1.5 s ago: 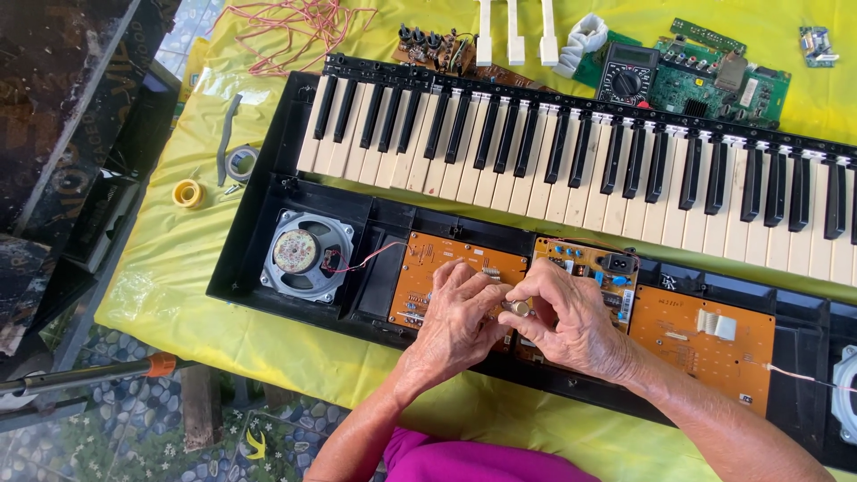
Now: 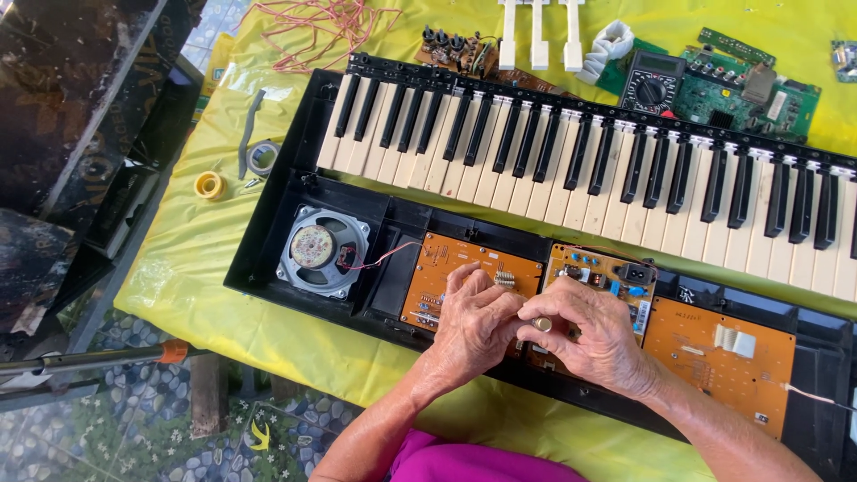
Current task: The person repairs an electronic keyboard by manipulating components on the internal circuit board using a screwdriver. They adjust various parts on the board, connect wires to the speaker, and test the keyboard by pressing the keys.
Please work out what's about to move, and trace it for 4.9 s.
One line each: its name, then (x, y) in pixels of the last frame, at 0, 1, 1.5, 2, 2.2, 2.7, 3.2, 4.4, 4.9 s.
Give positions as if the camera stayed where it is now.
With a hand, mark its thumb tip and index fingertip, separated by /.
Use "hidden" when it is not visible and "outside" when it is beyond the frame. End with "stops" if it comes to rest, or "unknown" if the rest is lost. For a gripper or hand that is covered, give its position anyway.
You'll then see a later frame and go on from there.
clear-handled tester screwdriver: (540, 324) (537, 324) (541, 320) (547, 317) (546, 321) (557, 303) (572, 303) (660, 256) (698, 244)
left hand: (536, 325)/(522, 312) (524, 309)/(508, 315) (530, 320)/(515, 311) (490, 329)/(487, 312) (481, 330)/(481, 315) (468, 318)/(474, 310) (501, 354)/(487, 314) (535, 356)/(526, 303) (533, 353)/(530, 302)
right hand: (518, 324)/(519, 314) (517, 330)/(516, 318) (508, 318)/(514, 319) (519, 317)/(526, 318) (519, 317)/(528, 318) (532, 301)/(541, 296) (550, 301)/(555, 293) (679, 238)/(671, 237) (743, 220)/(727, 220)

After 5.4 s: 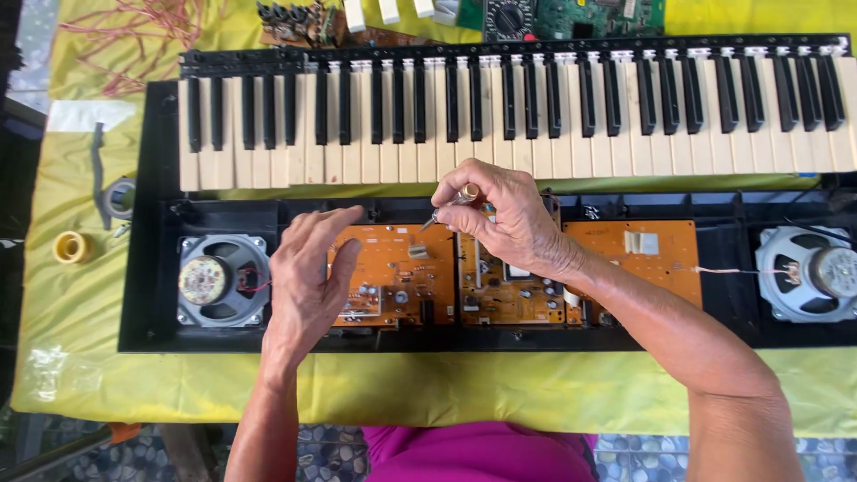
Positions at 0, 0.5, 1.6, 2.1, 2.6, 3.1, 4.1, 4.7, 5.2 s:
clear-handled tester screwdriver: (455, 204) (353, 200) (328, 233) (336, 228) (339, 235) (348, 229) outside outside outside
left hand: (358, 241)/(360, 209) (326, 239)/(335, 222) (331, 243)/(327, 245) (330, 249)/(329, 249) (326, 235)/(321, 253) (337, 233)/(319, 257) (363, 225)/(346, 220) (702, 310)/(727, 277) (692, 278)/(706, 266)
right hand: (436, 210)/(439, 197) (329, 219)/(333, 204) (313, 243)/(317, 236) (321, 240)/(323, 231) (330, 251)/(340, 226) (337, 243)/(342, 222) outside outside outside

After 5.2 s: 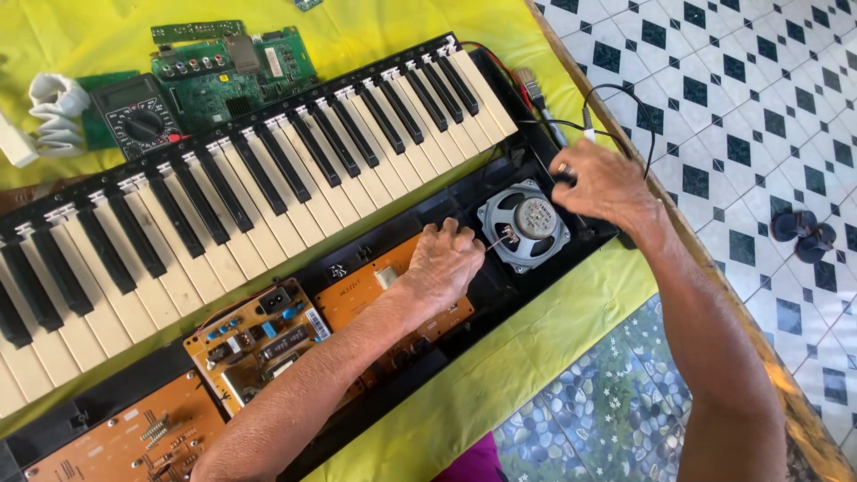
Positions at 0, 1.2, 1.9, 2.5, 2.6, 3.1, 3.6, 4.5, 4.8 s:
clear-handled tester screwdriver: (565, 177) (620, 169) (549, 119) (625, 159) (631, 159) (572, 173) (566, 178) (554, 175) (548, 177)
left hand: (460, 273)/(463, 257) (455, 272)/(464, 261) (455, 275)/(467, 263) (512, 247)/(513, 206) (524, 261)/(524, 198) (532, 250)/(525, 198) (513, 249)/(513, 204) (513, 250)/(509, 209) (529, 194)/(528, 168)
right hand: (558, 184)/(554, 172) (643, 109)/(632, 115) (541, 129)/(544, 127) (606, 149)/(600, 150) (623, 147)/(614, 145) (605, 137)/(593, 142) (598, 148)/(591, 147) (579, 145)/(566, 150) (581, 130)/(565, 123)

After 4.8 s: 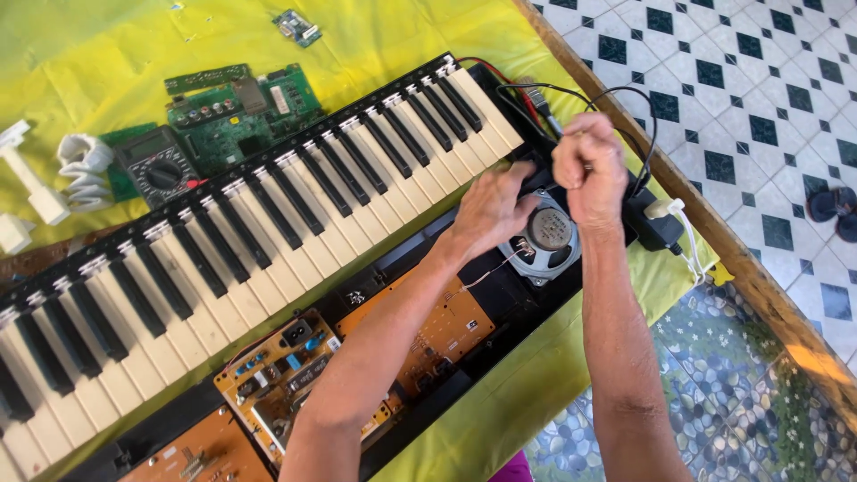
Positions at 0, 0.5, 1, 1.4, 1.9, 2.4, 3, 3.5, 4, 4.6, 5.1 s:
clear-handled tester screwdriver: (554, 186) (591, 177) (577, 184) (580, 182) (569, 188) (564, 196) (523, 298) (515, 296) (522, 299) stops
left hand: (537, 204)/(534, 177) (571, 189)/(574, 184) (554, 194)/(562, 188) (562, 195)/(557, 186) (557, 188)/(559, 187) (539, 218)/(543, 205) (351, 257)/(348, 235) (234, 281)/(221, 246) (142, 247)/(112, 243) (120, 252)/(121, 245) (120, 253)/(116, 239)
right hand: (584, 137)/(566, 130) (613, 134)/(593, 134) (584, 169)/(588, 180) (582, 170)/(592, 175) (570, 189)/(595, 182) (573, 205)/(606, 202) (536, 308)/(542, 291) (514, 309)/(525, 282) (581, 119)/(576, 123) (568, 120)/(565, 122) (553, 124)/(565, 113)

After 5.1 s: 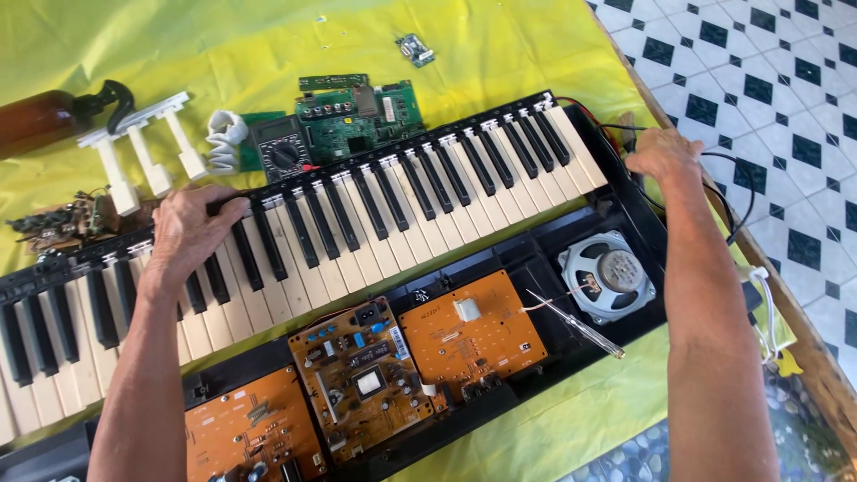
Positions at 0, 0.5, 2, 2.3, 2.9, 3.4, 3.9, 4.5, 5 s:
small paintbrush: (631, 142) (629, 131) (623, 215) (637, 192) (588, 141) (586, 161) (586, 194) (543, 127) (585, 207)
left hand: (241, 204)/(240, 192) (235, 195)/(227, 210) (232, 196)/(225, 212) (235, 196)/(229, 209) (235, 197)/(229, 210) (341, 237)/(332, 205) (419, 278)/(416, 227) (422, 281)/(417, 227) (420, 260)/(410, 235)
right hand: (634, 164)/(649, 156) (643, 140)/(660, 132) (645, 224)/(633, 213) (656, 203)/(651, 195) (616, 148)/(598, 144) (604, 176)/(591, 166) (608, 214)/(597, 200) (562, 147)/(553, 132) (609, 223)/(602, 209)

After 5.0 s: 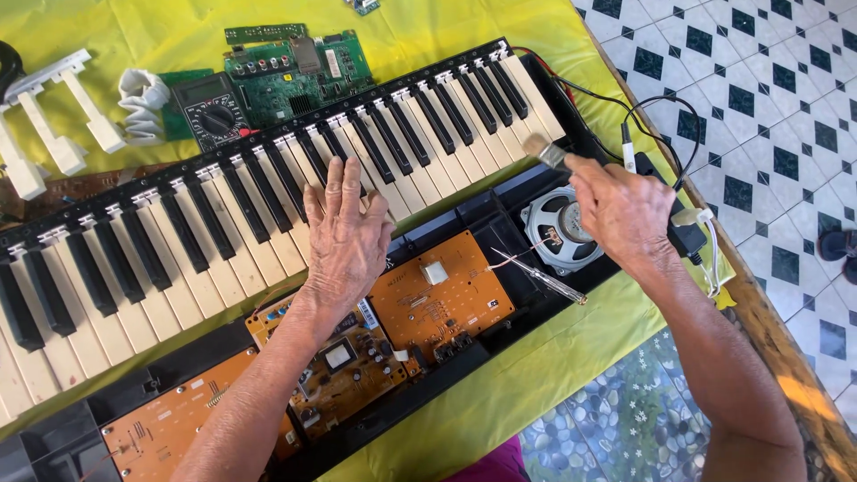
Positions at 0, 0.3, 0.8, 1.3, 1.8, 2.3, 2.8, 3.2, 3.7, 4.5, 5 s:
small paintbrush: (560, 161) (501, 106) (544, 178) (467, 85) (520, 176) (473, 107) (478, 121) (491, 166) (478, 189) (431, 165) (413, 176)
left hand: (389, 231)/(375, 205) (389, 231)/(375, 204) (389, 229)/(375, 202) (390, 228)/(374, 200) (391, 229)/(374, 201) (389, 229)/(372, 202) (374, 233)/(377, 200) (376, 227)/(373, 201) (372, 226)/(374, 213) (378, 238)/(378, 209) (365, 243)/(371, 231)
right hand: (577, 179)/(570, 164) (530, 125)/(512, 110) (562, 195)/(554, 181) (485, 110)/(481, 101) (543, 190)/(533, 176) (498, 122)/(493, 116) (497, 116)/(501, 117) (503, 175)/(497, 167) (499, 187)/(493, 178) (452, 159)/(455, 168) (439, 177)/(420, 177)

